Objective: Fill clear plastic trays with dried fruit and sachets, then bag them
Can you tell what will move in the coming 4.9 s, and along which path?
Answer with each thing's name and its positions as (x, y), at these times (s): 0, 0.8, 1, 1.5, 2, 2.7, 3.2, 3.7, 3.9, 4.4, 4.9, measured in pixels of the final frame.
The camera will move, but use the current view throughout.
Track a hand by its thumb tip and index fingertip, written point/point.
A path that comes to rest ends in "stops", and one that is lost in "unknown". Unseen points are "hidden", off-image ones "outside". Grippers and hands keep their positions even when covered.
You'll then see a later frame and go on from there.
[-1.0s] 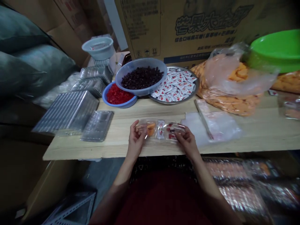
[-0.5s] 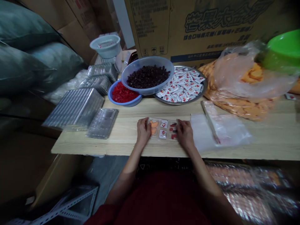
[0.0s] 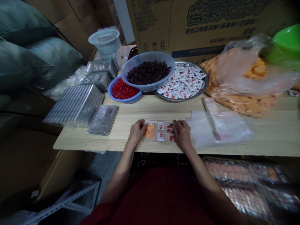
clear tray filled with dried fruit and sachets: (161, 131) (162, 133) (162, 132) (163, 134) (156, 130) (153, 130) (161, 131) (168, 133) (172, 137) (174, 144) (172, 143)
left hand: (147, 125)/(145, 121) (154, 129)/(153, 127) (152, 128)/(153, 125) (153, 134)/(153, 130) (150, 131)/(150, 124) (147, 132)/(147, 124) (153, 133)/(152, 125) (162, 134)/(160, 127) (167, 138)/(165, 131) (170, 144)/(168, 135) (166, 144)/(165, 135)
right hand: (175, 127)/(173, 121) (177, 128)/(178, 122) (178, 126)/(177, 121) (186, 130)/(186, 123) (191, 136)/(193, 136) (194, 135)/(193, 137) (191, 135)/(194, 139) (193, 137)/(194, 138) (197, 134)/(198, 137) (194, 136)/(194, 136) (192, 130)/(193, 133)

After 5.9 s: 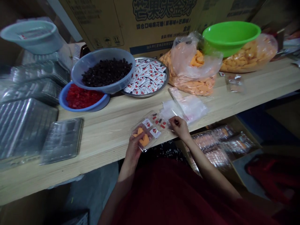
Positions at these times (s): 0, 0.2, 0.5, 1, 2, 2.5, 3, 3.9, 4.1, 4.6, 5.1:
clear tray filled with dried fruit and sachets: (150, 130) (149, 129) (155, 138) (156, 138) (152, 137) (153, 138) (154, 137) (160, 132) (161, 133) (158, 125) (159, 126)
clear plastic bag: (177, 112) (177, 113) (176, 116) (176, 115) (175, 115) (175, 115) (175, 115) (172, 119) (171, 122) (163, 122) (164, 124)
left hand: (145, 132)/(142, 127) (145, 134)/(141, 128) (152, 139)/(148, 133) (152, 141)/(149, 133) (147, 141)/(144, 133) (149, 141)/(146, 132) (150, 141)/(147, 131) (155, 134)/(154, 132) (149, 138)/(150, 135) (144, 136)/(143, 134) (141, 135)/(137, 126)
right hand: (171, 122)/(170, 123) (169, 122)/(169, 123) (167, 123)/(166, 122) (164, 117)/(165, 122) (164, 120)/(164, 121) (165, 119)/(166, 121) (164, 119)/(165, 122) (161, 135)/(159, 136) (164, 136)/(162, 138) (147, 135)/(146, 139) (150, 156)/(147, 139)

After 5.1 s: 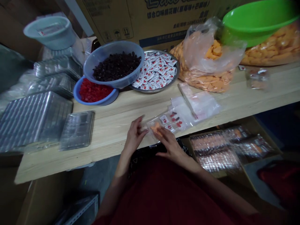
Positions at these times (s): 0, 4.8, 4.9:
left hand: (147, 130)/(143, 121) (19, 152)/(21, 156) (18, 150)/(20, 154)
right hand: (156, 152)/(154, 135) (150, 146)/(148, 144) (136, 144)/(135, 142)

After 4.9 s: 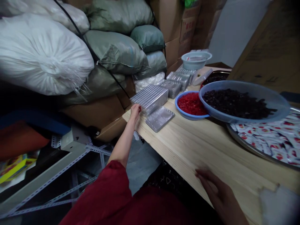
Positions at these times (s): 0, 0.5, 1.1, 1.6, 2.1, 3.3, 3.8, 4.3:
clear plastic compartment tray: (147, 112) (141, 109) (129, 111) (205, 147) (222, 160) (228, 177) stops
clear plastic compartment tray: hidden hidden (129, 110) (204, 146) (221, 159) (224, 170) (222, 168) (220, 167)
left hand: (140, 105)/(139, 107) (138, 107)/(137, 109) (131, 117)/(130, 120) (204, 156)/(202, 159) (228, 165)/(221, 168) (244, 177)/(240, 179) (238, 173)/(236, 179) (238, 175)/(235, 176)
right hand: (199, 176)/(195, 170) (141, 113)/(140, 109) (154, 114)/(154, 112) (219, 166)/(217, 160) (230, 179)/(222, 170) (243, 179)/(230, 161) (245, 179)/(226, 159) (236, 177)/(225, 160)

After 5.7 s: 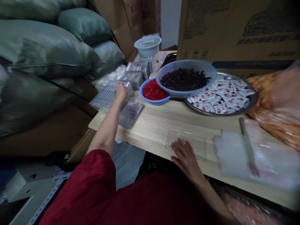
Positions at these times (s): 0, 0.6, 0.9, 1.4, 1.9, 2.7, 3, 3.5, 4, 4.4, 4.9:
clear plastic compartment tray: (186, 143) (185, 141) (183, 141) (183, 141) (186, 141) (186, 138) (188, 137) (187, 137) (183, 138) (184, 137) (186, 138)
red dried fruit piece: hidden hidden (156, 95) hidden hidden (196, 136) (194, 134) stops
dark dried fruit piece: hidden hidden hidden (183, 77) (183, 71) (198, 137) stops
dark dried fruit piece: hidden hidden hidden hidden hidden hidden hidden (189, 84) (157, 68) hidden hidden
red dried fruit piece: hidden hidden hidden hidden hidden hidden hidden hidden hidden (154, 95) (197, 135)
right hand: (175, 155)/(170, 145) (189, 156)/(186, 148) (193, 158)/(192, 148) (197, 151)/(194, 144) (205, 156)/(201, 149) (204, 148)/(200, 141) (207, 145)/(203, 139) (211, 150)/(208, 143) (208, 153)/(206, 147) (209, 151)/(205, 147) (212, 151)/(207, 146)

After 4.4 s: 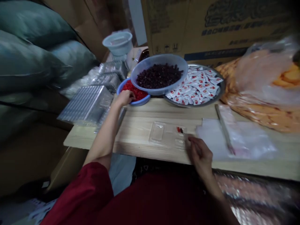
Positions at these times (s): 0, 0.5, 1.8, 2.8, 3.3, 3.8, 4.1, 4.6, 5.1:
red dried fruit piece: (134, 97) (180, 131) (179, 138) stops
small bunch of red dried fruit pieces: hidden hidden (132, 94) (128, 93) (179, 137) (177, 139) stops
left hand: (137, 98)/(134, 98) (178, 131)/(178, 130) (132, 94)/(132, 93) (130, 93)/(129, 92) (177, 139)/(180, 140) (181, 146)/(186, 147) (179, 110)/(182, 110) (180, 97)/(182, 97) (182, 95)/(183, 92)
right hand: (192, 145)/(189, 141) (195, 144)/(191, 140) (187, 145)/(184, 138) (195, 148)/(191, 142) (193, 138)/(188, 130) (183, 148)/(179, 143) (180, 143)/(181, 142) (204, 131)/(202, 131) (183, 93)/(187, 92)

